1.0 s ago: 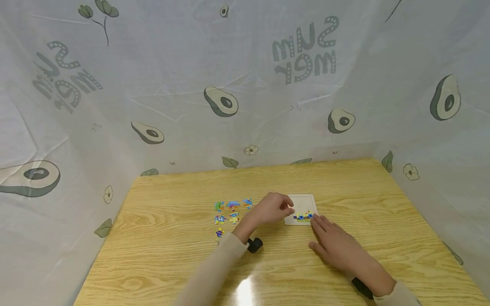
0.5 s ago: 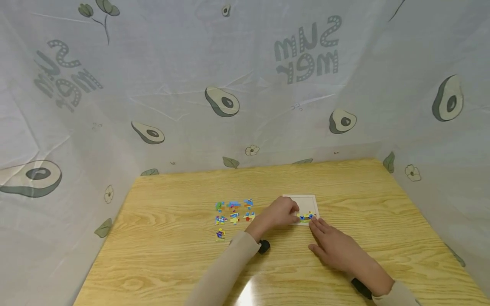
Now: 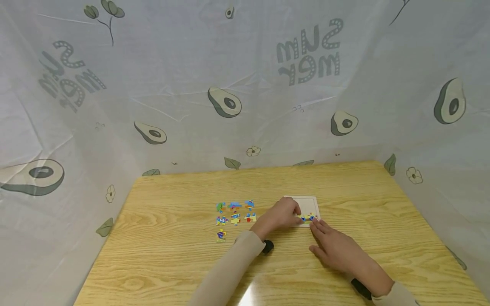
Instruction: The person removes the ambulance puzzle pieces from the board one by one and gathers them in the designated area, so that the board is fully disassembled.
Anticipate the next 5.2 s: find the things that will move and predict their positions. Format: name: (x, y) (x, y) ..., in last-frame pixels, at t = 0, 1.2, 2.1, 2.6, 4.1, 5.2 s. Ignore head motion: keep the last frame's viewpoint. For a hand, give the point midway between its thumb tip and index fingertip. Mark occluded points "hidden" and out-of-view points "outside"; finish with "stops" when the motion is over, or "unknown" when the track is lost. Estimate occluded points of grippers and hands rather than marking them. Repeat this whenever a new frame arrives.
yellow and blue puzzle piece: (303, 219) (303, 217) (269, 210) (254, 217) (238, 235) (238, 235)
left hand: (306, 219) (304, 214) (269, 207) (255, 215) (239, 234) (238, 235)

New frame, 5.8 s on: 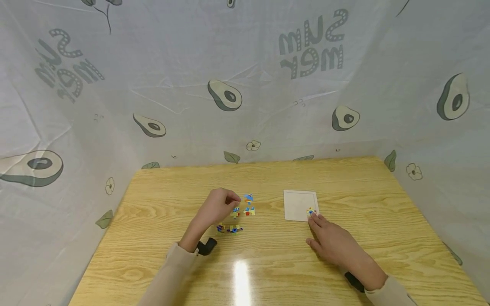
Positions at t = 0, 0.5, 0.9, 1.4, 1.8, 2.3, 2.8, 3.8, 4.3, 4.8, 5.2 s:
yellow corner puzzle piece with blue wheel: (312, 212) (312, 212) (312, 212) (312, 212) (312, 212) (311, 212) (312, 212) (312, 212) (311, 211) (301, 202) (290, 202)
left hand: (245, 203) (278, 193) (297, 195) (313, 205) (319, 211) (318, 211) (317, 212) (315, 209) (314, 208) (302, 198) (291, 200)
right hand: (311, 230) (313, 230) (317, 230) (321, 234) stops

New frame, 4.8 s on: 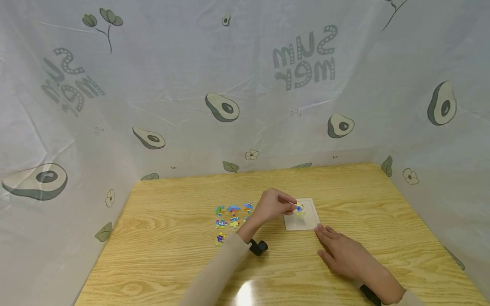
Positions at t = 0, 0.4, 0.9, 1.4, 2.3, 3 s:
yellow corner puzzle piece with blue wheel: (299, 210) (289, 211) (265, 222) (255, 232) (253, 235) hidden
left hand: (301, 206) (290, 208) (268, 218) (257, 229) (256, 233) unknown

